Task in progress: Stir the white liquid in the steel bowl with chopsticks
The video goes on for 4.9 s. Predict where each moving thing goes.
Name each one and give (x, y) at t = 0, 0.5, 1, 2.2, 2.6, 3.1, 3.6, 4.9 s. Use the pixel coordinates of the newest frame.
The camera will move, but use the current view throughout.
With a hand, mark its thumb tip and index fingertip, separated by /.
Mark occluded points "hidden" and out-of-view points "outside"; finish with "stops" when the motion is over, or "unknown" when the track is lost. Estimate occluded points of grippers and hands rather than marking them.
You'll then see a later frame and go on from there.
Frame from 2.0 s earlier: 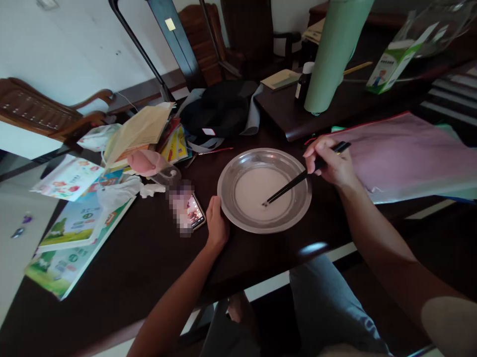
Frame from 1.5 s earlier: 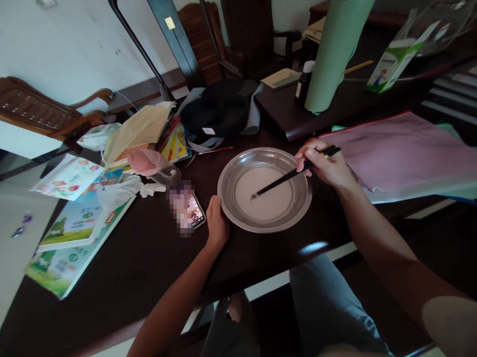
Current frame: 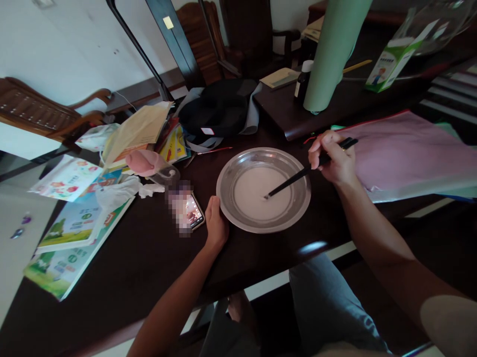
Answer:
pair of black chopsticks: (312, 168) (301, 173) (296, 168) (297, 166) (298, 166) (310, 164) (301, 173) (306, 164)
right hand: (323, 136)/(311, 152) (309, 145)/(302, 158) (304, 148)/(298, 159) (307, 144)/(302, 156) (306, 145)/(299, 156) (318, 137)/(307, 145) (310, 146)/(299, 155) (314, 137)/(306, 149)

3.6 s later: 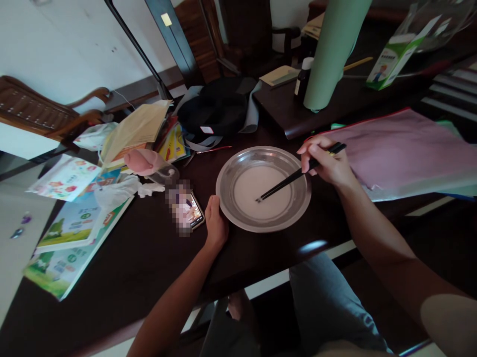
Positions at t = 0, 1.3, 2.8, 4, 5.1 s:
pair of black chopsticks: (302, 172) (306, 162) (300, 165) (306, 163) (307, 163)
right hand: (310, 144)/(300, 153) (315, 135)/(306, 147) (310, 141)/(301, 149) (316, 137)/(305, 147) (316, 137)/(306, 147)

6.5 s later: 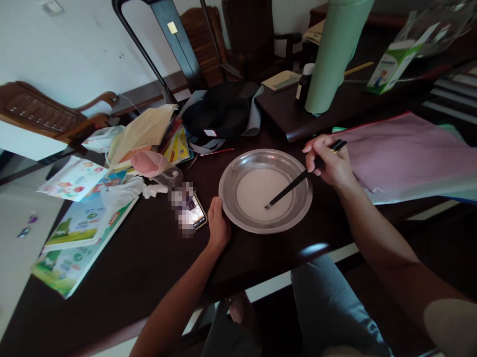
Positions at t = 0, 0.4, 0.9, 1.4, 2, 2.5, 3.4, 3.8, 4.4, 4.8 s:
pair of black chopsticks: (307, 173) (303, 174) (301, 171) (309, 164) (313, 171) (300, 173) (308, 163) (303, 165) (320, 164) (318, 166)
right hand: (317, 139)/(309, 151) (313, 144)/(305, 156) (310, 146)/(302, 155) (318, 139)/(310, 150) (323, 140)/(312, 153) (309, 149)/(303, 159) (316, 139)/(306, 149) (312, 144)/(304, 154) (328, 133)/(316, 145) (328, 134)/(315, 149)

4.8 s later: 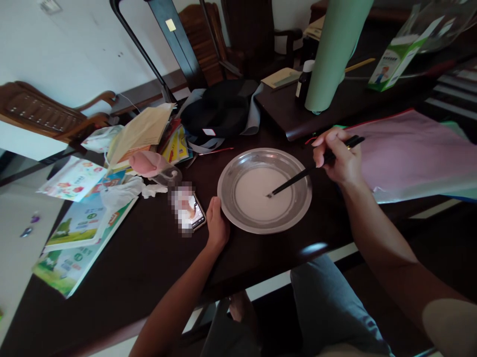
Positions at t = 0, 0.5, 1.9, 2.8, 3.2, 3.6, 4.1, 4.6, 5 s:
pair of black chopsticks: (317, 166) (303, 173) (313, 169) (301, 174) (301, 169) (301, 169) (312, 163) (310, 170) (307, 172)
right hand: (327, 133)/(314, 148) (311, 147)/(302, 156) (320, 138)/(308, 147) (309, 147)/(299, 154) (311, 145)/(302, 153) (309, 146)/(300, 154) (322, 135)/(310, 148) (318, 140)/(308, 153) (315, 142)/(306, 155)

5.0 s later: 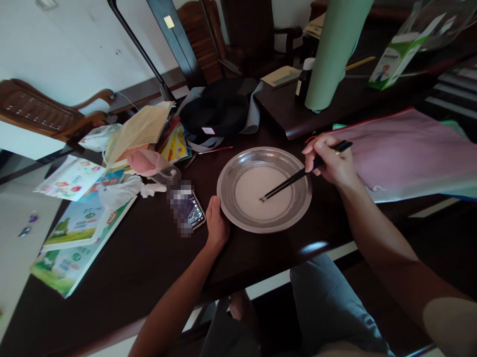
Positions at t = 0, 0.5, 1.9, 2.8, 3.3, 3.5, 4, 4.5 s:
right hand: (315, 141)/(306, 154) (309, 145)/(302, 155) (328, 138)/(311, 151) (310, 146)/(300, 158) (315, 141)/(303, 154) (315, 144)/(303, 158) (311, 145)/(299, 158) (323, 136)/(308, 151)

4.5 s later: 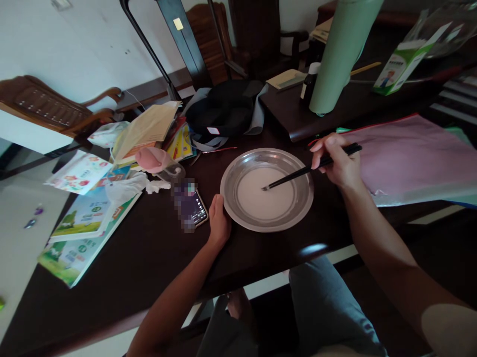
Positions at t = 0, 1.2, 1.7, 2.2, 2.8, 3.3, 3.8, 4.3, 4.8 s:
pair of black chopsticks: (314, 167) (311, 174) (300, 173) (311, 167) (302, 178) (303, 169) (312, 168) (315, 172) (302, 176)
right hand: (325, 139)/(310, 153) (321, 146)/(307, 159) (310, 152)/(301, 163) (324, 142)/(310, 156) (311, 153)/(301, 165) (313, 148)/(303, 161) (325, 140)/(311, 157) (324, 142)/(311, 159) (312, 152)/(302, 166)

